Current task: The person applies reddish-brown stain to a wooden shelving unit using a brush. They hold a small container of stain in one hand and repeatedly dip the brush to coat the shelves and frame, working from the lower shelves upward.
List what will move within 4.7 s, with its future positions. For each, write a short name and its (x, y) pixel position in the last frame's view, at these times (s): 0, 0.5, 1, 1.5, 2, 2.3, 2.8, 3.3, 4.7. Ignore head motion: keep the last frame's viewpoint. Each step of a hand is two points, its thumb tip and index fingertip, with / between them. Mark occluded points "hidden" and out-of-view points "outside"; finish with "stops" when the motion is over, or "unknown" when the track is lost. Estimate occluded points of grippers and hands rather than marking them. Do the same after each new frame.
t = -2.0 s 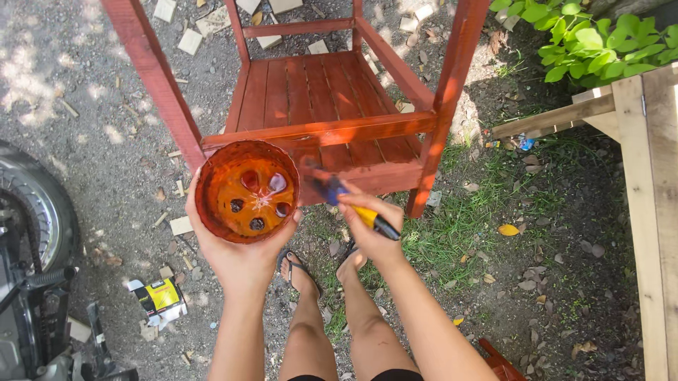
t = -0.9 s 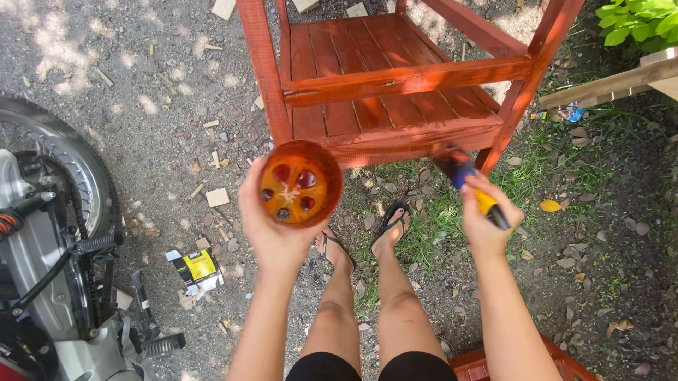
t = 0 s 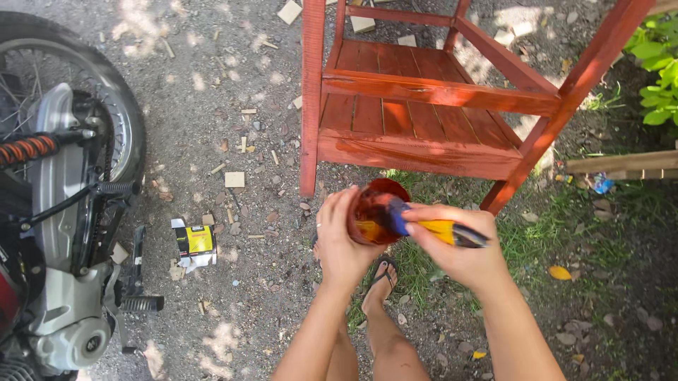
cut plastic bottle stain cup: (378, 212) (303, 196) (293, 206) (282, 202) (304, 195) (284, 201) (316, 205) (382, 204) (383, 203)
paintbrush with yellow, blue and black handle: (422, 222) (369, 161) (369, 175) (413, 174) (457, 194) (356, 175) (514, 210) (441, 194) (411, 182)
left hand: (388, 240)/(354, 191) (325, 218)/(271, 189) (319, 222)/(256, 197) (311, 220)/(245, 191) (330, 213)/(268, 181) (319, 215)/(249, 190) (347, 221)/(283, 190) (411, 230)/(355, 183) (414, 227)/(357, 184)
right hand: (413, 231)/(412, 218) (366, 166)/(366, 157) (359, 176)/(360, 168) (403, 175)/(406, 166) (447, 198)/(448, 189) (352, 183)/(352, 175) (506, 207)/(515, 201) (434, 195)/(437, 189) (401, 191)/(405, 182)

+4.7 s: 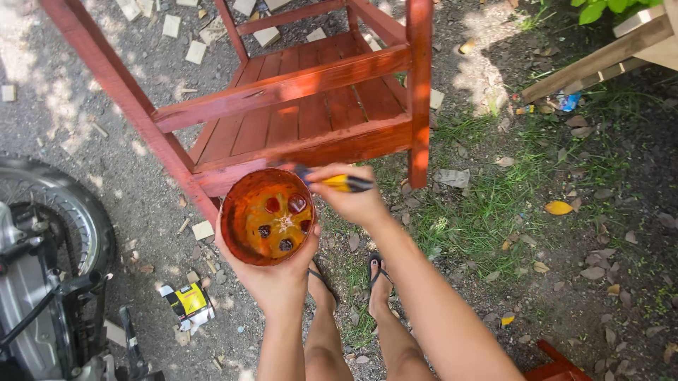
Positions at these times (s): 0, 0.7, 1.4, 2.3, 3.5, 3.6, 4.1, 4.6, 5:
cut plastic bottle stain cup: (267, 217) (171, 227) (101, 231) (123, 197) (150, 188) (150, 185) (180, 172) (161, 183) (201, 174)
paintbrush with yellow, blue and black handle: (321, 178) (384, 161) (260, 204) (281, 135) (282, 135) (286, 137) (374, 121) (367, 109) (314, 90)
left hand: (314, 228)/(228, 208) (225, 231)/(130, 228) (157, 232)/(54, 236) (170, 212)/(78, 192) (200, 195)/(100, 187) (200, 193)/(102, 185) (230, 177)/(130, 166) (213, 186)/(115, 181) (240, 191)/(145, 167)
right hand: (314, 191)/(314, 180) (382, 167)/(387, 155) (261, 213)/(253, 206) (275, 128)/(279, 125) (277, 131)/(280, 130) (281, 134)/(282, 132) (373, 133)/(370, 120) (369, 127)/(358, 119) (307, 102)/(300, 83)

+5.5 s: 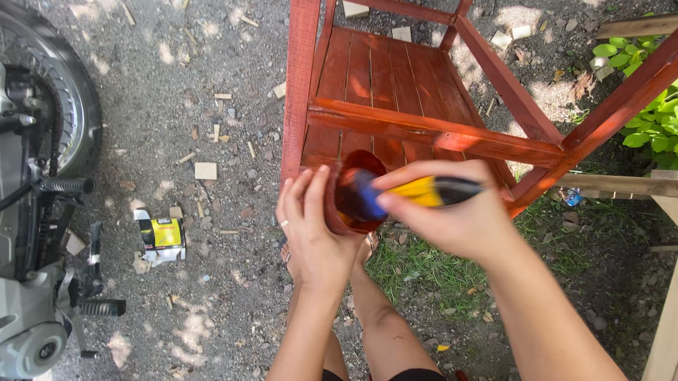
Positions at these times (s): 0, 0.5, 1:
cut plastic bottle stain cup: (355, 194) (304, 198) (259, 192)
paintbrush with yellow, blue and black handle: (403, 194) (422, 171) (432, 176)
left hand: (356, 218)/(325, 170) (331, 216)/(259, 180) (294, 207)/(209, 178)
right hand: (390, 206)/(386, 188) (428, 166)/(429, 166) (432, 165)/(431, 168)

